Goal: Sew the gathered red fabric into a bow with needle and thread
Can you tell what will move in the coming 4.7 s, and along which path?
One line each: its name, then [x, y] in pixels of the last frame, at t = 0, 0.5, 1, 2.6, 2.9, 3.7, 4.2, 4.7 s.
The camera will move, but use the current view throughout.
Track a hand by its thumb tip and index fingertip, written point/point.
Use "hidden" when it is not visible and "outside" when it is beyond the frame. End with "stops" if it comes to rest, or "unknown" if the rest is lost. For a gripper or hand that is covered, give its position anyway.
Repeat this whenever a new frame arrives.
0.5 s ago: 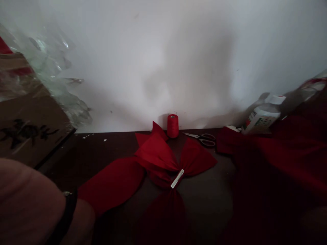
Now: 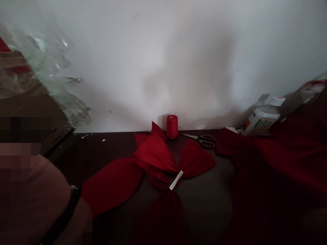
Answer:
red thread spool: [172, 127] [172, 127] [171, 125] [176, 120] [176, 120] [176, 120] [176, 120] [173, 127]
sewing needle: hidden hidden hidden [180, 135] [181, 137] [175, 130] [180, 134] [186, 124]

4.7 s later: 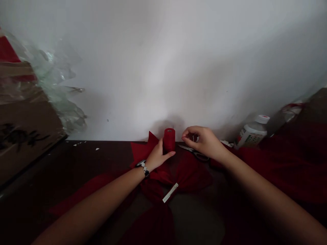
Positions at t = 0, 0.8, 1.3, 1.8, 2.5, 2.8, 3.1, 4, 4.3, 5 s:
red thread spool: [170, 140] [175, 149] [175, 149] [176, 150] [177, 151] [177, 153] [178, 153] [179, 153] [173, 143] [173, 135]
left hand: [174, 151]/[168, 136] [177, 159]/[175, 143] [179, 161]/[175, 144] [179, 163]/[176, 145] [180, 164]/[178, 146] [180, 165]/[178, 146] [181, 165]/[178, 147] [179, 165]/[179, 147] [175, 155]/[174, 142] [157, 128]/[173, 131]
right hand: [185, 139]/[184, 141] [189, 135]/[187, 137] [185, 142]/[184, 143] [186, 143]/[186, 144] [186, 145]/[187, 149] [187, 146]/[188, 150] [189, 147]/[187, 149] [190, 149]/[190, 152] [192, 135]/[187, 130] [181, 144]/[178, 144]

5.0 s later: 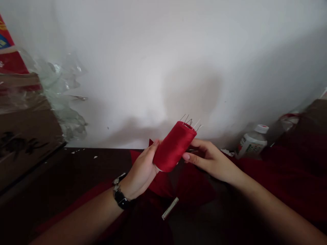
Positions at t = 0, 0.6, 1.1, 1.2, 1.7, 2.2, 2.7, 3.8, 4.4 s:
red thread spool: [174, 146] [157, 137] [164, 148] [163, 148] [166, 154] [173, 157] stops
left hand: [158, 138]/[173, 141] [159, 139]/[161, 136] [170, 151]/[164, 141] [170, 152]/[164, 142] [174, 160]/[166, 146] [170, 155]/[162, 141] [172, 158]/[176, 160] [164, 164]/[168, 166] [170, 176]/[166, 179]
right hand: [182, 155]/[179, 155] [173, 170]/[168, 174] [181, 170]/[183, 174] [179, 168]/[178, 161] [187, 171]/[186, 179] [182, 168]/[190, 175] [188, 160]/[195, 169] [185, 150]/[187, 156] [194, 148]/[194, 154]

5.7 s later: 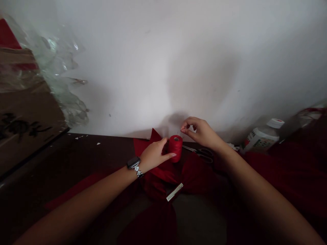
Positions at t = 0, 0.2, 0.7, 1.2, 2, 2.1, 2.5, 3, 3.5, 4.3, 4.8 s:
right hand: [182, 129]/[182, 131] [182, 131]/[183, 134] [178, 132]/[178, 134] [178, 130]/[179, 132] [180, 131]/[180, 133] [180, 130]/[180, 131] [183, 128]/[184, 130] [183, 132]/[184, 134] [188, 140]/[187, 140] [186, 136]/[185, 139] [186, 137]/[185, 139]

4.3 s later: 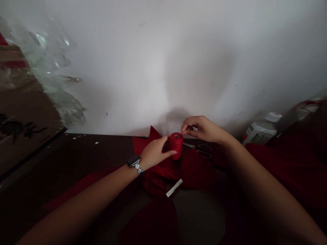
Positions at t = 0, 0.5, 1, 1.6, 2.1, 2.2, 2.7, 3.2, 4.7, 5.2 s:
red thread spool: [176, 146] [176, 146] [171, 142] [171, 141] [174, 138] [174, 138] [174, 138] [170, 144] [197, 131] [213, 124]
left hand: [177, 152]/[172, 142] [177, 152]/[172, 143] [172, 148]/[167, 140] [171, 150]/[167, 140] [177, 156]/[179, 152] [178, 157]/[178, 158] [157, 134]/[156, 139] [143, 119]/[143, 126] unknown
right hand: [184, 132]/[184, 135] [184, 133]/[183, 135] [183, 156]/[177, 151] [185, 151]/[183, 155] [184, 152]/[183, 157] [183, 152]/[182, 158] [182, 143]/[182, 148] [165, 146]/[169, 124] [198, 139]/[194, 135] [220, 122]/[215, 111]

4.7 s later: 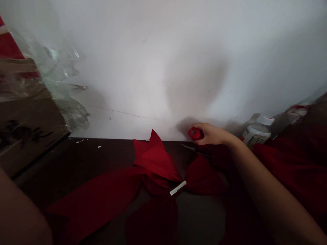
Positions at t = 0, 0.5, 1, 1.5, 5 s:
red thread spool: [196, 134] [211, 128] [244, 133] [196, 155] [243, 125]
right hand: [198, 142]/[193, 138] [217, 126]/[213, 115] [288, 105]/[235, 100] [211, 138]/[184, 129] [258, 99]/[247, 98]

